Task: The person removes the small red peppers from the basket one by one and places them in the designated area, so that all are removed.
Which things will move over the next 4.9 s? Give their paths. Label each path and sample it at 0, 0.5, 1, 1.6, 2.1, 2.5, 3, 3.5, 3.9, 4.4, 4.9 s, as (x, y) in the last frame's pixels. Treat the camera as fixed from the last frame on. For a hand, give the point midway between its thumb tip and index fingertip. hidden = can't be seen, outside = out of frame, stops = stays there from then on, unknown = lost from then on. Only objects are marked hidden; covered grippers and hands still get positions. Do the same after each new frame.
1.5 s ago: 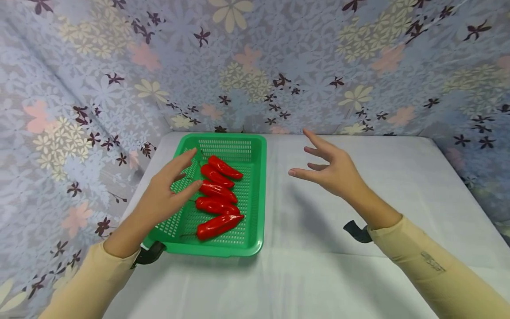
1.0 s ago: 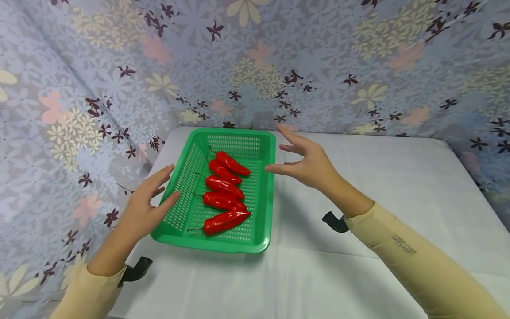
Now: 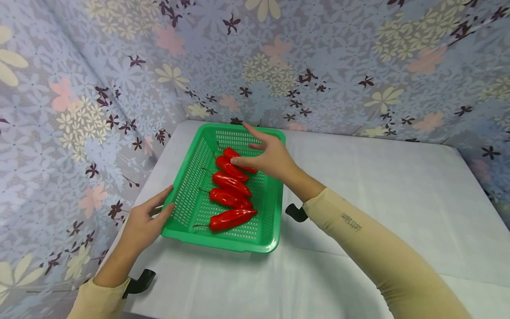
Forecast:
small red pepper: (233, 155) (233, 155) (233, 155) (233, 155) (234, 158) (234, 156) (233, 156) (232, 155) (231, 150) (235, 133) (243, 121)
right hand: (244, 140) (240, 135) (242, 141) (248, 149) (248, 153) (249, 153) (245, 157) (245, 157) (245, 152) (249, 136) (258, 127)

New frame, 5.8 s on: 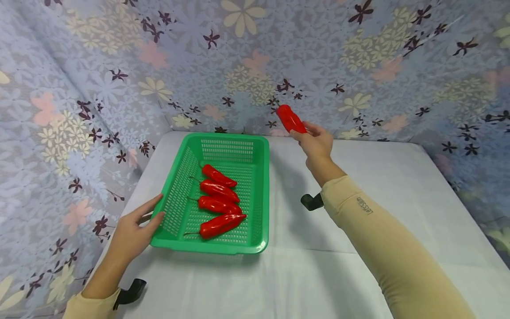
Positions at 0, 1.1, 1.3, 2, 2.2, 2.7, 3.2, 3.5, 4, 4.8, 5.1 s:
small red pepper: (291, 121) (329, 135) (329, 142) (330, 164) (328, 167) (323, 169) stops
right hand: (304, 127) (340, 142) (340, 149) (340, 171) (339, 173) (334, 176) (336, 165) (337, 161) (331, 157) (306, 141) (291, 136)

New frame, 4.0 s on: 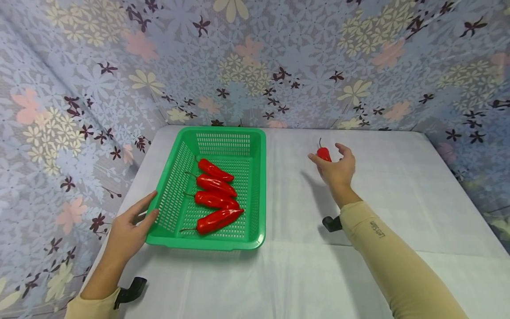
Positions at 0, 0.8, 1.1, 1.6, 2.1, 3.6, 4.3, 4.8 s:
right hand: (330, 149) (303, 133) (288, 129) (267, 122) (247, 125) (220, 156) (217, 161) (217, 164)

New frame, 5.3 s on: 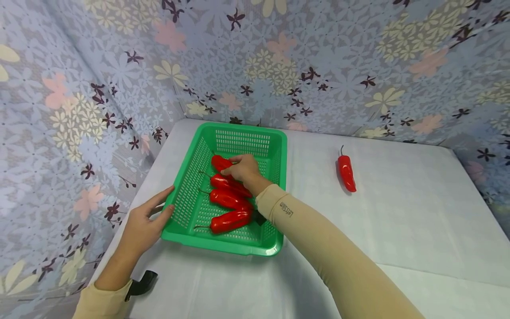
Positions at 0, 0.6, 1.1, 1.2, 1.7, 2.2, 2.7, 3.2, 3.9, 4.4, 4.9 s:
small red pepper: (222, 165) (221, 162) (220, 147) (222, 143) (234, 131) (261, 125) (297, 122) (319, 131) (327, 154) (326, 163) (326, 165)
right hand: (233, 166) (232, 163) (231, 150) (232, 146) (243, 135) (269, 129) (304, 126) (324, 135) (330, 157) (329, 166) (326, 167)

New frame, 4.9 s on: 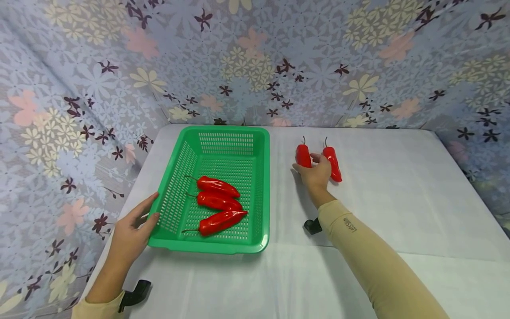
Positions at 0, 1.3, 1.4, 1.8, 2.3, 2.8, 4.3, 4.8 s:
right hand: (310, 159) (300, 137) (300, 135) (296, 129) (282, 118) (264, 115) (226, 144) (220, 162)

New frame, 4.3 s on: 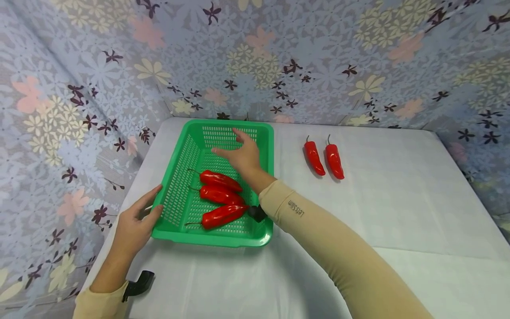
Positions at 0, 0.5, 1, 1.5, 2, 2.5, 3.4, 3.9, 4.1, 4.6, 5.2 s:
small red pepper: (220, 181) (220, 181) (220, 181) (212, 181) (213, 184) (213, 183) (216, 162) (225, 146) (232, 143) (257, 135) (289, 130)
right hand: (230, 139) (224, 157) (223, 168) (221, 172) (222, 174) (218, 178) (220, 157) (230, 140) (238, 137) (264, 129) (296, 125)

